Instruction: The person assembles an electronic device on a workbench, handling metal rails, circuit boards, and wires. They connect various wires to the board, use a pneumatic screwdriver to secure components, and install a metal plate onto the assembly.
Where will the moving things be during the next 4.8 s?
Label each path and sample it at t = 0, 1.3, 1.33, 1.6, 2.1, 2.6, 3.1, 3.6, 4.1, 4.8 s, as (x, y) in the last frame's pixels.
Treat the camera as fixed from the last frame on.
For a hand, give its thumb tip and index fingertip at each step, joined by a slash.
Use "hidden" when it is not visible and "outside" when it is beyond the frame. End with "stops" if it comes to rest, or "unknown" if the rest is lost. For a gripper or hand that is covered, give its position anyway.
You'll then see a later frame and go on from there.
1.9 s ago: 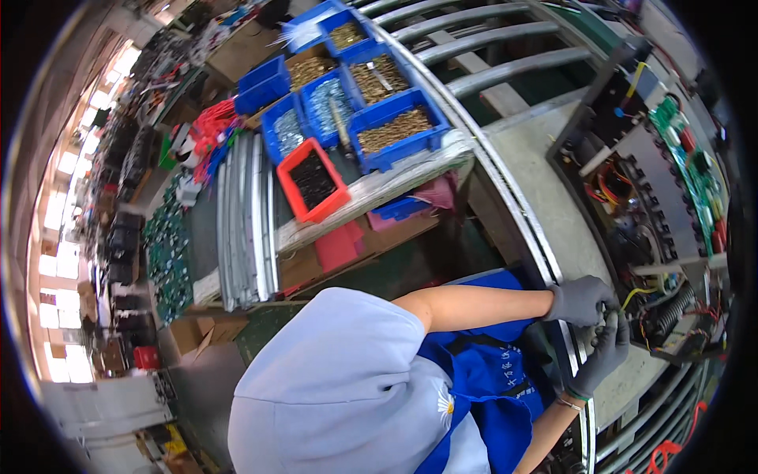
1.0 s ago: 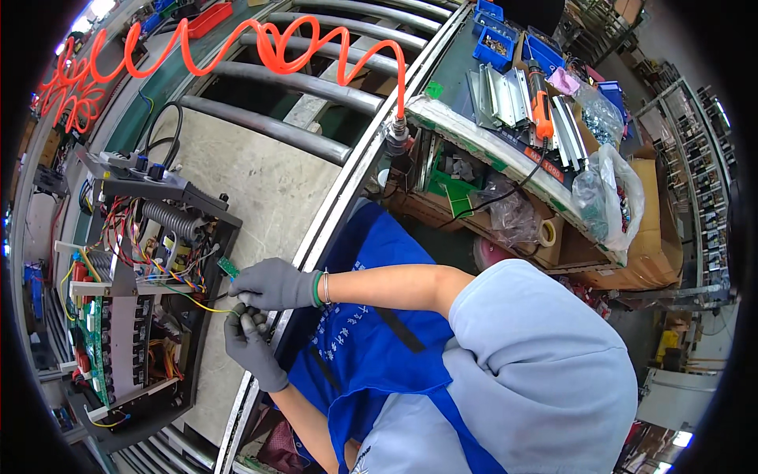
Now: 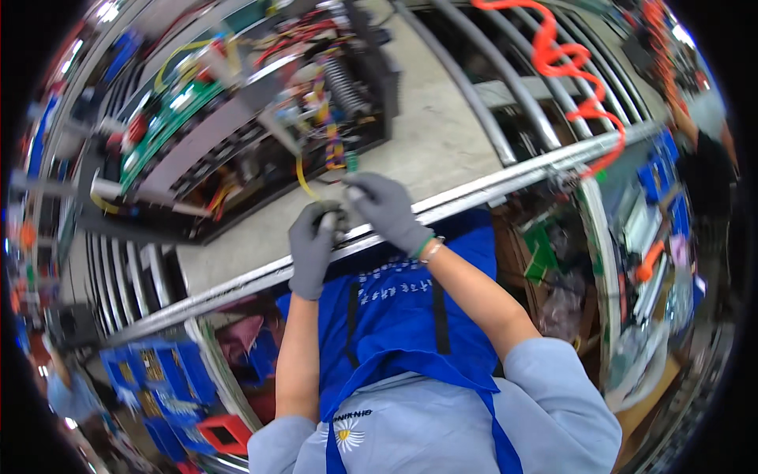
small green circuit board with braided wires: (351, 164) (361, 146) (358, 147) (360, 147) (353, 152) (349, 160) (346, 161) (346, 158) hidden hidden
yellow wire: (303, 180) (316, 113) (316, 113) (326, 114) (309, 147) (320, 150) (322, 145) (329, 143) hidden hidden
left hand: (330, 214)/(334, 207) (339, 126)/(343, 124) (339, 126)/(343, 125) (342, 131)/(340, 126) (325, 164)/(325, 158) (341, 169)/(336, 162) (348, 170)/(342, 164) (353, 174)/(337, 148) (348, 169)/(340, 153) (320, 154)/(323, 147)
right hand: (351, 193)/(348, 180) (373, 123)/(364, 136) (370, 123)/(362, 136) (364, 128)/(359, 136) (348, 136)/(345, 140) (341, 145)/(345, 155) (340, 150)/(348, 158) (340, 149)/(349, 158) (343, 152)/(350, 149) (320, 139)/(329, 133)

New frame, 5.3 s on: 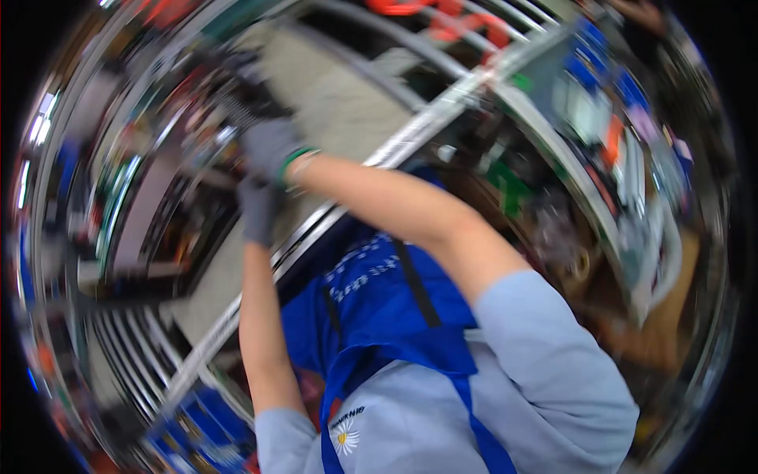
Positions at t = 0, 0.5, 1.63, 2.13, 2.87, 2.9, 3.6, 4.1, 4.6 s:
pneumatic screwdriver with orange coiled hose: (475, 106) (475, 106) (475, 106) (475, 106) (422, 148) (418, 152) (360, 221) stops
small green circuit board with braided wires: hidden (281, 169) (267, 149) (272, 167) (270, 162) (270, 161) (268, 157) (268, 157) (274, 158)
left hand: (271, 176)/(272, 167) (293, 175)/(283, 162) (275, 160)/(266, 150) (271, 164)/(267, 157) (275, 164)/(271, 153) (276, 162)/(271, 151) stops
right hand: (252, 171)/(260, 158) (258, 164)/(275, 156) (256, 136)/(259, 145) (503, 119)/(472, 123) (444, 118)/(423, 123) (435, 126)/(412, 134) (345, 224)/(343, 223) (346, 226)/(342, 223) (352, 200)/(337, 222)

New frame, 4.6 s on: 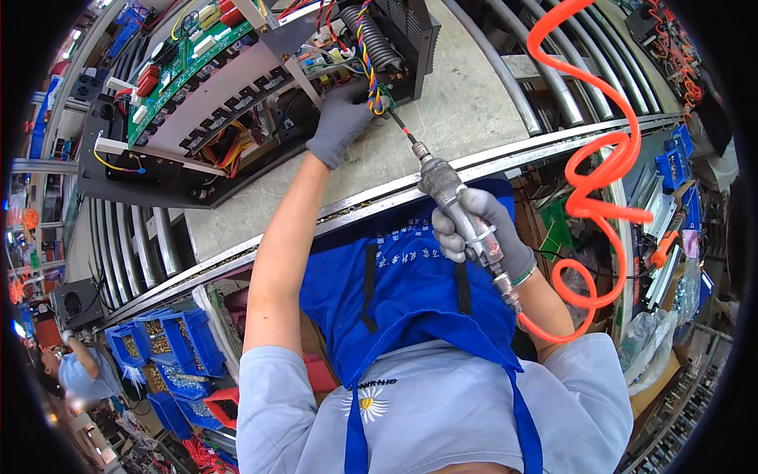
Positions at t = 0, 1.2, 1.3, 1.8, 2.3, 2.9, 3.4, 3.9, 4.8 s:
pneumatic screwdriver with orange coiled hose: (456, 205) (441, 194) (444, 194) (435, 199) (412, 199) (420, 201) stops
left hand: (385, 101)/(381, 91) (373, 90)/(357, 73) (373, 91)/(356, 73) (366, 99)/(345, 78) (362, 101)/(347, 92) (368, 102)/(359, 86) (371, 95)/(360, 82) (387, 106)/(362, 93) (372, 99)/(358, 87)
right hand: (469, 189)/(437, 199) (437, 187)/(423, 186) (436, 185)/(423, 188) (428, 196)/(411, 187) (396, 200)/(399, 168) (404, 194)/(403, 168) (399, 181)/(400, 160) (399, 191)/(399, 163) (402, 200)/(404, 163)

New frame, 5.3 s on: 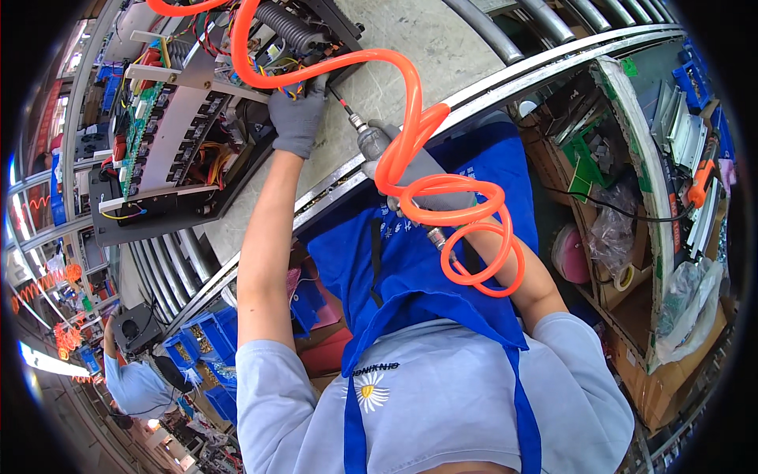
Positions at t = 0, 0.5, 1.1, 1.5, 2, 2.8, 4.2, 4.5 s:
pneumatic screwdriver with orange coiled hose: (386, 164) (397, 163) (385, 105) (352, 112) (330, 131) (345, 109) stops
bundle of red and multicolored wires: (220, 20) (220, 20) (220, 20) (220, 20) (198, 14) hidden outside outside
left hand: (325, 76)/(308, 65) (331, 79)/(311, 67) (297, 174)/(268, 155) (331, 134)/(300, 110) (295, 177)/(270, 158) (277, 15)/outside (321, 29)/(340, 33) (298, 43)/(308, 40)
right hand: (371, 176)/(370, 137) (383, 163)/(378, 136) (403, 86)/(381, 107) (252, 40)/(207, 10) outside/(194, 6) (365, 136)/(346, 116) outside outside

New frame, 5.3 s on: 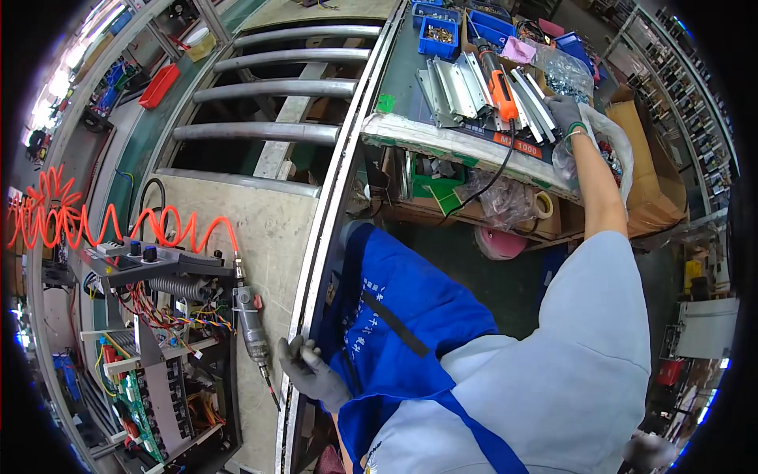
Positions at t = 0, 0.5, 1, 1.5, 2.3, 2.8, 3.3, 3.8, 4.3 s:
rectangular silver metal plate: hidden hidden hidden hidden (214, 385) (160, 369) (134, 309) (123, 307) (117, 304)
left hand: (303, 351)/(283, 340) (318, 352)/(299, 343) (326, 343)/(309, 334) (301, 330)/(292, 306) (241, 408)/(230, 381) (183, 404)/(169, 371) (116, 344)/(120, 322) (142, 341)/(153, 328) (139, 345)/(147, 333)
right hand: (545, 97)/(546, 97) (539, 85)/(541, 83) (510, 59)/(511, 50) unknown

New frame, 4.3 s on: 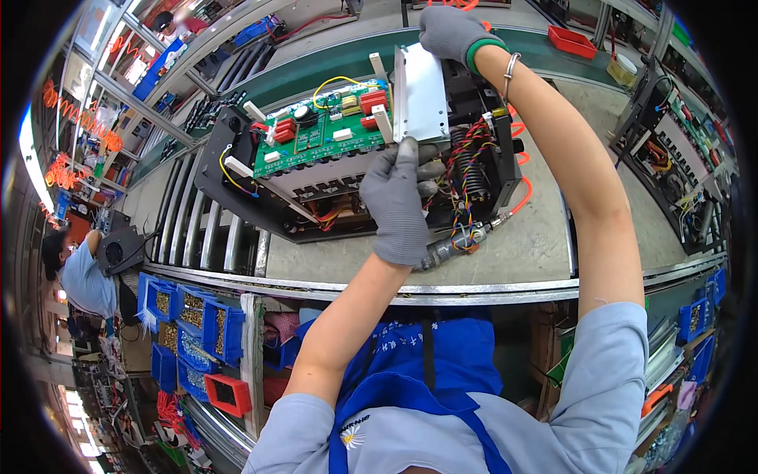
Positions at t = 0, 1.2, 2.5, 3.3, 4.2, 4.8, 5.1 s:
pneumatic screwdriver with orange coiled hose: (450, 246) (450, 246) (450, 246) (443, 246) (563, 258) (554, 207) (543, 207)
rectangular silver metal plate: (422, 95) (418, 111) (421, 116) (413, 131) stops
left hand: (409, 142)/(419, 147) (414, 155)/(421, 158) (417, 150)/(425, 154) (438, 249)/(423, 224) (232, 341)/(224, 333) (230, 394)/(226, 392) (244, 395)/(238, 387)
right hand: (424, 38)/(427, 38) (430, 49)/(433, 44) (439, 59)/(421, 58) (585, 105)/(574, 83) (511, 260)/(522, 229) (505, 217)/(510, 189) (506, 209)/(510, 185)

